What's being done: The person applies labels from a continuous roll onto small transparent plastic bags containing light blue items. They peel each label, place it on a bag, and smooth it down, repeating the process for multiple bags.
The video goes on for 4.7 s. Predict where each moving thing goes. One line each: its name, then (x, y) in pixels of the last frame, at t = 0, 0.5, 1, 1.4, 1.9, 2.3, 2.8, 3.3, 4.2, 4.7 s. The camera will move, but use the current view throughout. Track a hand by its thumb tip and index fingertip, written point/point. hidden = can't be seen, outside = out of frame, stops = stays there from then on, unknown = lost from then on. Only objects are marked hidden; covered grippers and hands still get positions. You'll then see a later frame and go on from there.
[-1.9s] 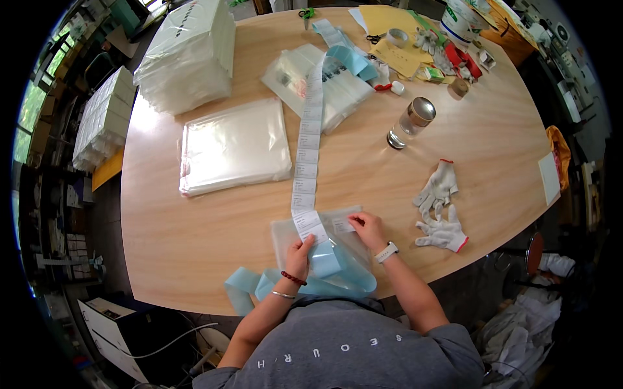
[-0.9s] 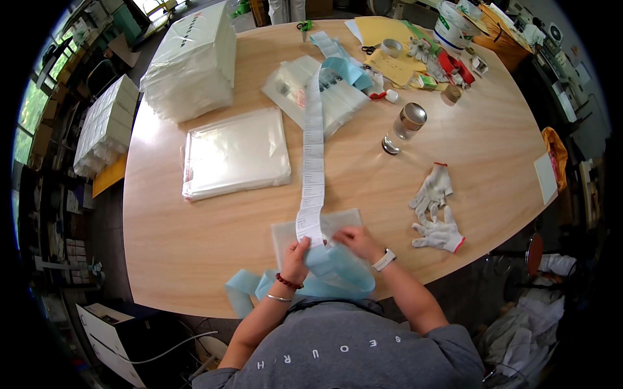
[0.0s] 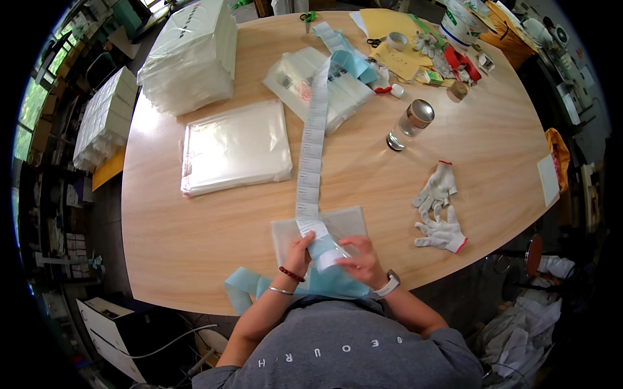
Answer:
long strip of white labels on blue backing: (308, 194) (310, 194) (310, 192) (310, 191) (317, 192) (321, 193) (322, 191) (315, 193) (305, 195) (305, 192)
white printed label: (330, 258) (345, 226) (343, 224) (344, 225) hidden hidden hidden hidden hidden hidden
white printed label: hidden hidden hidden hidden hidden hidden hidden (327, 240) (344, 225) (344, 225)
right hand: (346, 255)/(342, 250) (353, 221)/(352, 217) (351, 210)/(358, 203) (354, 212)/(358, 210) (338, 259)/(339, 262) (302, 302)/(292, 297) (335, 234)/(341, 231) (341, 251)/(339, 246) (351, 221)/(353, 217) (354, 213)/(358, 211)

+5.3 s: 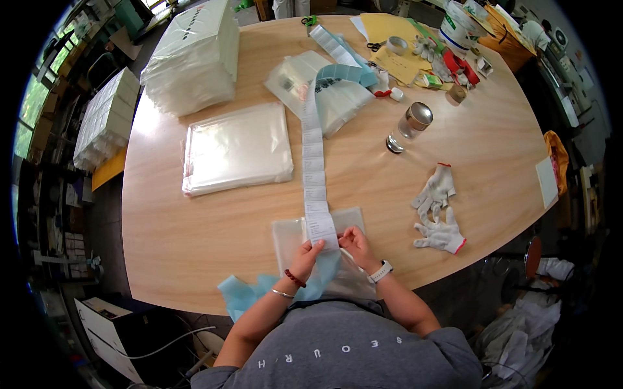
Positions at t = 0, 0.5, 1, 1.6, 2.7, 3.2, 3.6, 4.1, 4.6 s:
white printed label: hidden (323, 258) (343, 226) (343, 225) hidden hidden hidden hidden hidden
white printed label: hidden hidden hidden hidden (324, 240) (345, 228) (342, 226) (343, 226) hidden
right hand: (336, 244)/(336, 240) (341, 257)/(336, 252) (352, 219)/(352, 218) (352, 214)/(357, 213) (340, 252)/(332, 244) (354, 223)/(353, 220) (349, 217)/(356, 206) (353, 210)/(354, 209) (330, 262)/(329, 260)

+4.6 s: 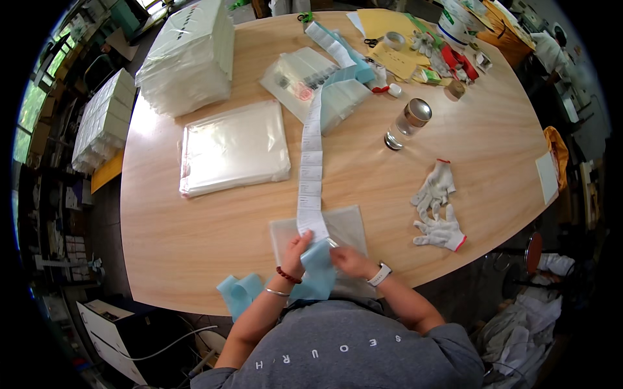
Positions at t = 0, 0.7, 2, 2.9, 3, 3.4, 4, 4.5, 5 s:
white printed label: hidden hidden hidden (325, 254) (346, 241) (343, 225) (343, 224) hidden hidden
right hand: (330, 261)/(329, 258) (349, 252)/(346, 247) (341, 234)/(343, 233) (342, 251)/(339, 246) (356, 238)/(354, 234) (350, 219)/(351, 218) (351, 214)/(356, 213) (333, 250)/(335, 252) (338, 245)/(329, 234)

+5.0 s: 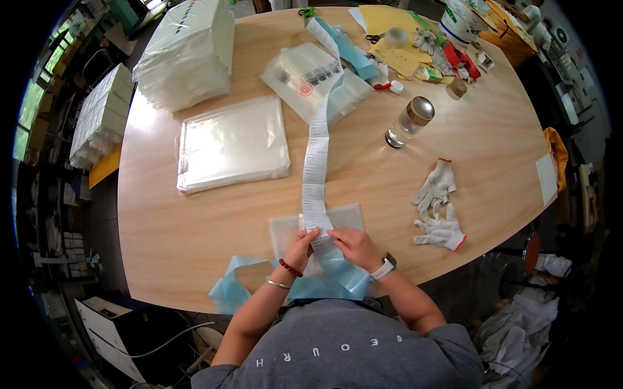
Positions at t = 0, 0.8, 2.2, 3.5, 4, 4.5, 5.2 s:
long strip of white labels on blue backing: (313, 194) (298, 197) (311, 200) (294, 200) (306, 201) (307, 202) (295, 205)
white printed label: (322, 240) (342, 223) hidden hidden hidden hidden hidden
white printed label: hidden hidden (323, 239) (342, 222) hidden hidden hidden
white printed label: hidden hidden hidden hidden hidden (321, 237) (339, 222)
left hand: (315, 229)/(323, 228) (305, 232)/(312, 232) (312, 230)/(320, 231) (304, 232)/(312, 232) (309, 231)/(316, 230) (312, 230)/(319, 230) (305, 233)/(311, 232)
right hand: (337, 243)/(329, 232) (347, 220)/(349, 213) (335, 242)/(328, 230) (350, 212)/(355, 210) (331, 249)/(333, 248) (334, 245)/(329, 240) (344, 221)/(347, 213)

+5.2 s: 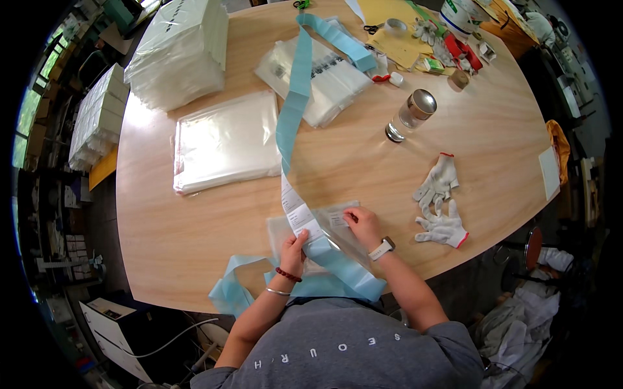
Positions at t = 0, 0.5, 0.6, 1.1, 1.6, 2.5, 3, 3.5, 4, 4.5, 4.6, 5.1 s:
long strip of white labels on blue backing: (293, 202) (294, 199) (293, 201) (307, 201) (309, 202) (295, 205) (296, 204) (298, 205) (311, 199) (300, 198) stops
white printed label: hidden hidden hidden hidden (322, 236) (342, 221) (341, 218) hidden hidden hidden hidden hidden
white printed label: hidden hidden hidden hidden hidden hidden hidden hidden (322, 236) (347, 223) (347, 220) (339, 220)
right hand: (343, 218)/(346, 210) (353, 208)/(357, 205) (353, 206)/(356, 205) (332, 236)/(332, 227) (333, 242)/(329, 233) (348, 215)/(348, 211) (350, 209)/(354, 204) (336, 236)/(336, 236) (334, 242)/(327, 230) (357, 223)/(357, 218) (356, 216)/(355, 212) (344, 219)/(347, 208)

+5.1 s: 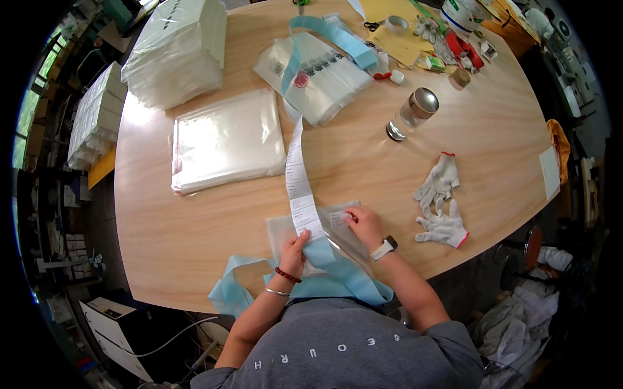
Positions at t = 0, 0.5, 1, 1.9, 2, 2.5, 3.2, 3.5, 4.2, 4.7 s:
white printed label: hidden hidden hidden hidden hidden hidden hidden (321, 238) (343, 220) (341, 219)
right hand: (344, 219)/(347, 208) (353, 207)/(356, 206) (331, 239)/(332, 231) (356, 215)/(356, 213) (354, 215)/(354, 212) (350, 209)/(353, 199) (331, 238)/(330, 233) (334, 241)/(330, 235) (352, 214)/(352, 211) (350, 208)/(353, 203)

